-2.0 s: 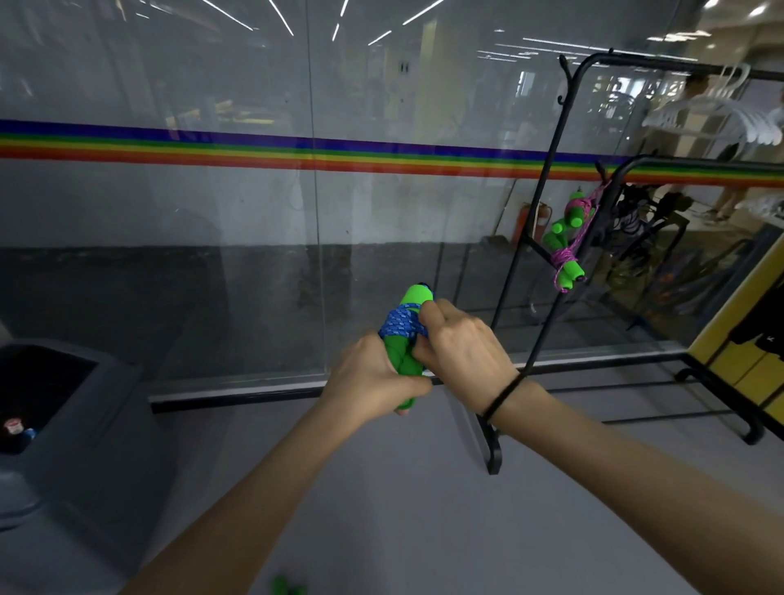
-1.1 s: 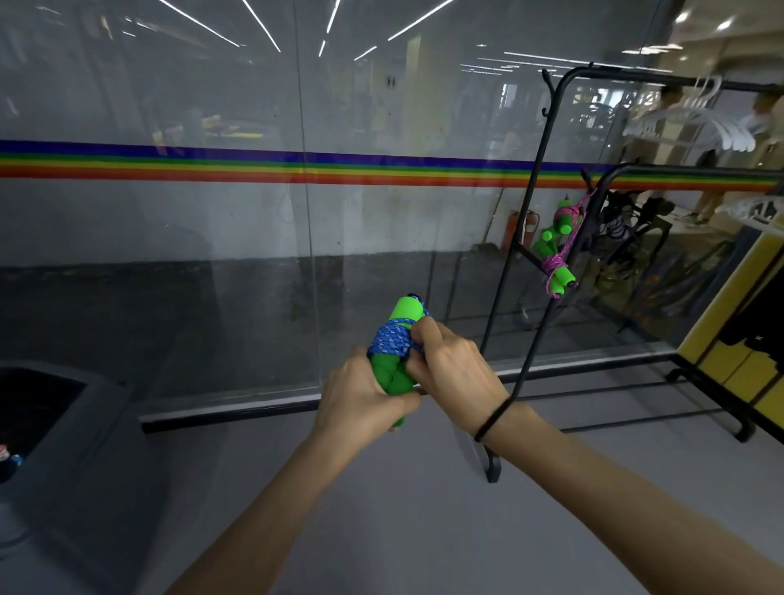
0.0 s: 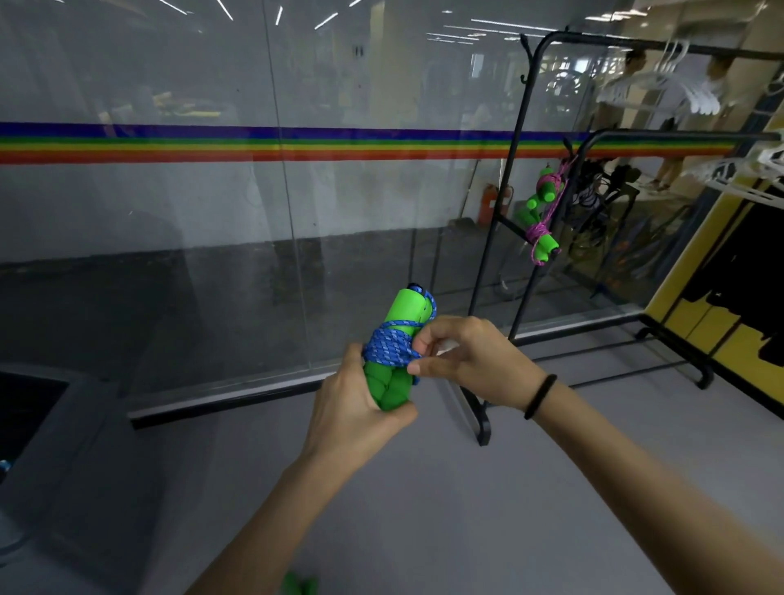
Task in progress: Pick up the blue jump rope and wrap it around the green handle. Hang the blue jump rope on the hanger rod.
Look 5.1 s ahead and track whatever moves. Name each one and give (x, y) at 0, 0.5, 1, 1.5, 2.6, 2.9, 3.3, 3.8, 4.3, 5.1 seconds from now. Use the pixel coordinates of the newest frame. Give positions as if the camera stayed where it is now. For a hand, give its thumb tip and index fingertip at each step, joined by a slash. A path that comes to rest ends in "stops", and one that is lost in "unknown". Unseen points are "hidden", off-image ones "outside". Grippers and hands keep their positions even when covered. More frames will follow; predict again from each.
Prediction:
blue jump rope with green handles: (393, 348) (391, 382) (415, 408) (412, 382) (488, 307) (499, 290) (511, 281) (512, 292) (472, 271) (489, 189)
left hand: (411, 404)/(382, 369) (400, 448)/(378, 403) (422, 489)/(402, 436) (425, 448)/(396, 406) (532, 338)/(506, 308) (552, 317)/(531, 290) (563, 297)/(543, 297) (536, 308)/(529, 303) (468, 252)/(454, 254) (479, 152)/(482, 157)
right hand: (406, 368)/(415, 358) (398, 397)/(413, 387) (430, 414)/(431, 403) (431, 382)/(438, 388) (538, 284)/(543, 291) (545, 255)/(549, 274) (586, 258)/(613, 261) (538, 246)/(550, 249) (470, 216)/(478, 217) (499, 144)/(496, 150)

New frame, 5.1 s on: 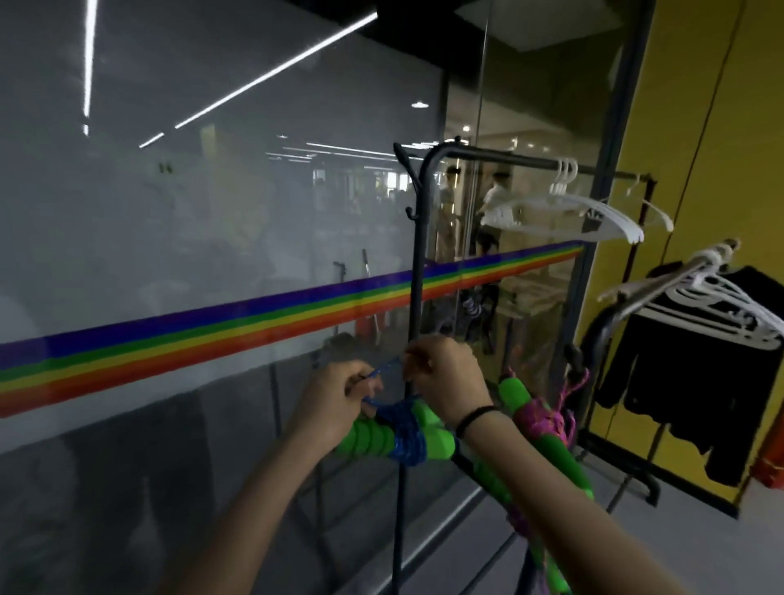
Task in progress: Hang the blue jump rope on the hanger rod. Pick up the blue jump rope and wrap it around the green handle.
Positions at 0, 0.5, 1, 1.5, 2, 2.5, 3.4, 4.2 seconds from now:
blue jump rope with green handles: (402, 433) (370, 286) (390, 291) (403, 298) stops
left hand: (369, 380)/(380, 392) (367, 226)/(375, 237) (400, 246)/(400, 248) (375, 242)/(379, 242) (247, 399)/(263, 405) unknown
right hand: (409, 356)/(405, 368) (395, 214)/(395, 214) (429, 251)/(424, 250) (394, 261)/(389, 262) (290, 400)/(281, 406) unknown

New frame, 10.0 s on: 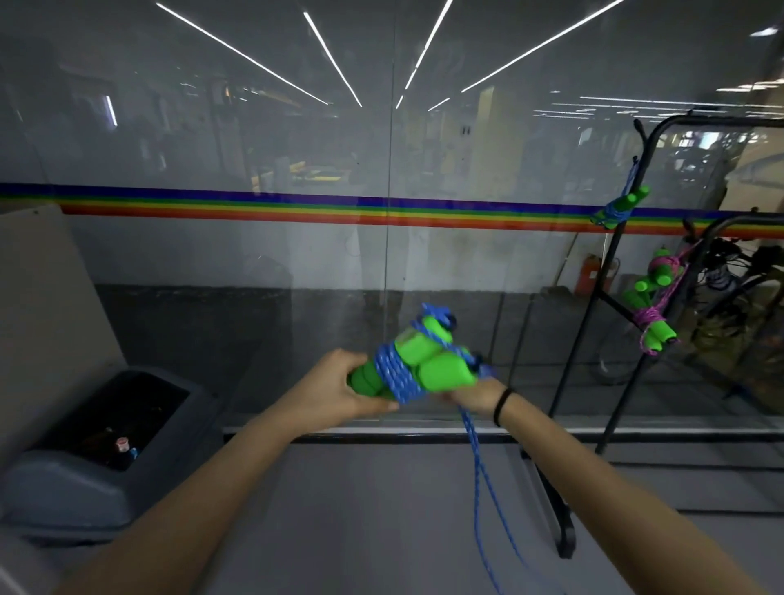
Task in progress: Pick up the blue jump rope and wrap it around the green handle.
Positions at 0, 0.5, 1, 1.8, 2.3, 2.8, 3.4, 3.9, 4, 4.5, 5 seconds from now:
blue jump rope with green handles: (402, 371) (391, 389) (407, 372) (415, 430) (375, 352) (432, 404) (388, 320) (396, 323) (397, 318) (382, 332) (286, 344)
left hand: (396, 408)/(377, 401) (363, 402)/(369, 385) (400, 415)/(397, 397) (398, 448)/(389, 433) (378, 388)/(358, 387) (416, 453)/(412, 432) (410, 359)/(405, 333) (411, 356)/(407, 326) (416, 348)/(413, 322) (400, 352)/(426, 357) (318, 369)/(330, 373)
right hand: (412, 367)/(424, 378) (403, 387)/(407, 382) (420, 371)/(428, 371) (409, 375)/(410, 373) (413, 401)/(416, 406) unknown

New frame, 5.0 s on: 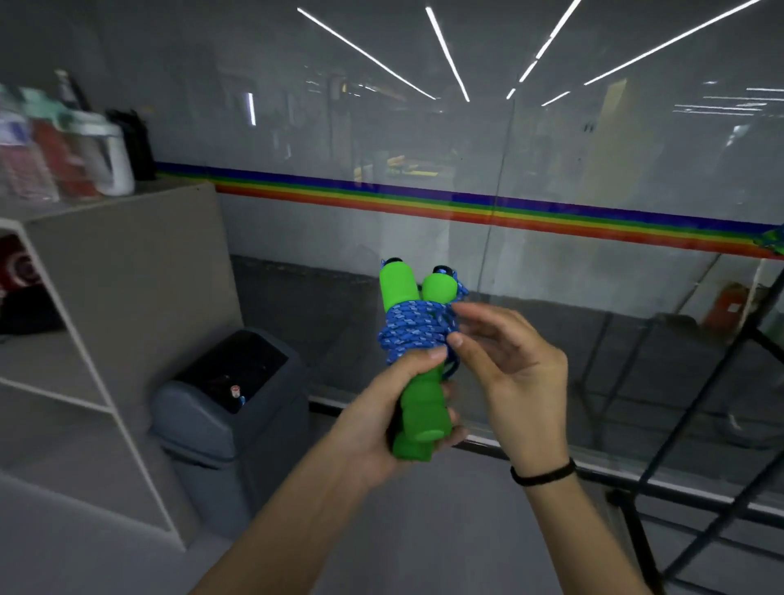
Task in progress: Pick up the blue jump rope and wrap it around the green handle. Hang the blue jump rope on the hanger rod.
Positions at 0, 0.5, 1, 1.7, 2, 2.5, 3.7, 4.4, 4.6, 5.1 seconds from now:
blue jump rope with green handles: (418, 332) (346, 317) (369, 319) (387, 360) (390, 361) (398, 367) (425, 406) (548, 405) (610, 371) (670, 303)
left hand: (452, 364)/(458, 370) (384, 343)/(380, 346) (406, 363)/(404, 353) (423, 413)/(410, 399) (421, 401)/(420, 393) (426, 414)/(412, 419) (408, 470)/(436, 460) (569, 382)/(533, 351) (613, 357)/(610, 345) (675, 296)/(679, 296)
right hand: (450, 339)/(452, 310) (370, 324)/(360, 316) (385, 338)/(387, 317) (397, 387)/(405, 373) (411, 384)/(421, 378) (427, 368)/(435, 365) (539, 384)/(539, 395) (579, 327)/(583, 334) (614, 305)/(616, 313) (688, 249)/(690, 253)

